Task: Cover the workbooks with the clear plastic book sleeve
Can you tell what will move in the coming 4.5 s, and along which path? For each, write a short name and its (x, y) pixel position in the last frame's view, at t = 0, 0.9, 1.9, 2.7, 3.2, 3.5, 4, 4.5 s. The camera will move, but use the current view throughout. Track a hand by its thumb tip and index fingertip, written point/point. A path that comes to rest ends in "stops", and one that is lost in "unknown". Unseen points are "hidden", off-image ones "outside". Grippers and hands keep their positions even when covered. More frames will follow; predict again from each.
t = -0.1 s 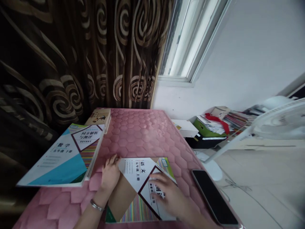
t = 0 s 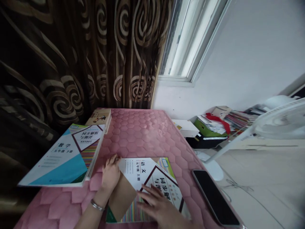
Chinese language workbook: (143, 190) (147, 185) (144, 182) (146, 182) (145, 179) stops
clear plastic book sleeve: (142, 165) (150, 156) (140, 137) (137, 143) (136, 141) (137, 138) stops
left hand: (115, 166)/(121, 158) (114, 160)/(116, 163) (121, 137)/(118, 136) (118, 154)/(118, 148) (119, 152)/(120, 145) (119, 151)/(119, 141) (119, 148)/(120, 143) (119, 150)/(119, 145)
right hand: (146, 223)/(136, 202) (145, 152)/(144, 154) (131, 157)/(133, 154) (120, 168)/(120, 158) (118, 170)/(118, 158) (118, 168)/(118, 156) (119, 166)/(118, 154) (120, 170)/(118, 157)

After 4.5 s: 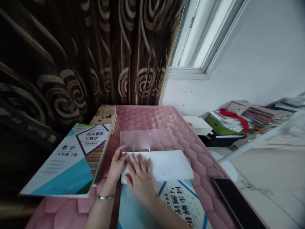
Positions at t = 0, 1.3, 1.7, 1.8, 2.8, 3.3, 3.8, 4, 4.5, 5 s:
clear plastic book sleeve: (147, 140) (144, 142) (144, 146) (144, 146) (145, 144) (145, 144) (144, 144) (147, 143) (146, 142) (144, 141)
left hand: (127, 153)/(127, 147) (126, 152)/(126, 150) (125, 156)/(121, 150) (125, 156)/(120, 150) (147, 150)/(152, 145) (152, 149)/(155, 145) (152, 148)/(155, 146) (143, 149)/(147, 146) (129, 150)/(132, 147) (119, 150)/(117, 149)
right hand: (128, 175)/(125, 161) (174, 152)/(178, 147) (173, 155)/(176, 153) (173, 155)/(174, 153) (176, 155)/(176, 151) (176, 155)/(174, 152) (174, 153)/(171, 152) (174, 153)/(172, 151) unknown

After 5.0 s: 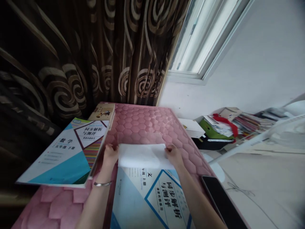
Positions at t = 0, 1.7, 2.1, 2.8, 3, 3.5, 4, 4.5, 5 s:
Chinese language workbook: (149, 180) (151, 181) (152, 181) (152, 180) (151, 181) (151, 181) (151, 182) (151, 182) (151, 186)
clear plastic book sleeve: (141, 139) (143, 140) (148, 136) (153, 132) (153, 134) (149, 135) (149, 136) (151, 138) (148, 156)
left hand: (116, 146)/(114, 145) (120, 154)/(121, 158) (120, 154)/(122, 156) (121, 150)/(121, 152) (120, 152)/(120, 153) (120, 152)/(119, 154) (120, 154)/(119, 155) (119, 153)/(119, 155) (119, 159)/(120, 161)
right hand: (167, 149)/(166, 148) (170, 149)/(171, 152) (174, 150)/(174, 152) (179, 153)/(178, 154) (180, 153)/(179, 154) (181, 153)/(179, 156) (182, 152)/(179, 157) (181, 154)/(179, 158) (175, 158)/(175, 162)

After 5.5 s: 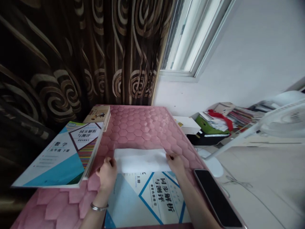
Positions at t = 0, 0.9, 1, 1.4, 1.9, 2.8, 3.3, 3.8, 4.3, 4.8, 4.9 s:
left hand: (112, 160)/(113, 162) (112, 159)/(112, 161) (111, 160)/(112, 162) (113, 164)/(114, 168) stops
right hand: (167, 154)/(166, 157) (167, 155)/(166, 158) (168, 154)/(166, 157) (170, 154)/(167, 158) (167, 155)/(166, 160) (166, 154)/(166, 160) (170, 156)/(168, 159) (170, 157)/(168, 160) (169, 155)/(167, 160) (170, 156)/(169, 163) (170, 156)/(170, 164)

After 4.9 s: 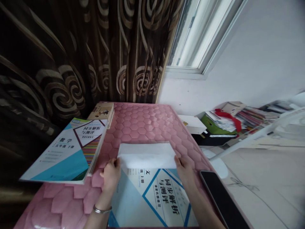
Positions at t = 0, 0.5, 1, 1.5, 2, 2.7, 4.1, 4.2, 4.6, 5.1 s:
clear plastic book sleeve: (146, 151) (144, 151) (144, 151) (146, 151) (145, 150) (146, 150) (151, 145) (153, 147) (154, 150) (151, 150)
left hand: (117, 160)/(119, 164) (117, 160)/(118, 165) (117, 160)/(118, 164) (117, 160)/(118, 165) (118, 160)/(118, 165) (118, 158)/(119, 163) (121, 152)/(119, 155) stops

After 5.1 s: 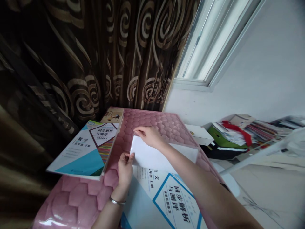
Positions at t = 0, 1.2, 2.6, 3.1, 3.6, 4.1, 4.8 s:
clear plastic book sleeve: (163, 153) (158, 148) (157, 148) (162, 148) (164, 147) stops
right hand: (137, 132)/(134, 132) (186, 161)/(185, 164) (188, 162)/(185, 164) (187, 162)/(185, 166) (186, 164)/(186, 168) stops

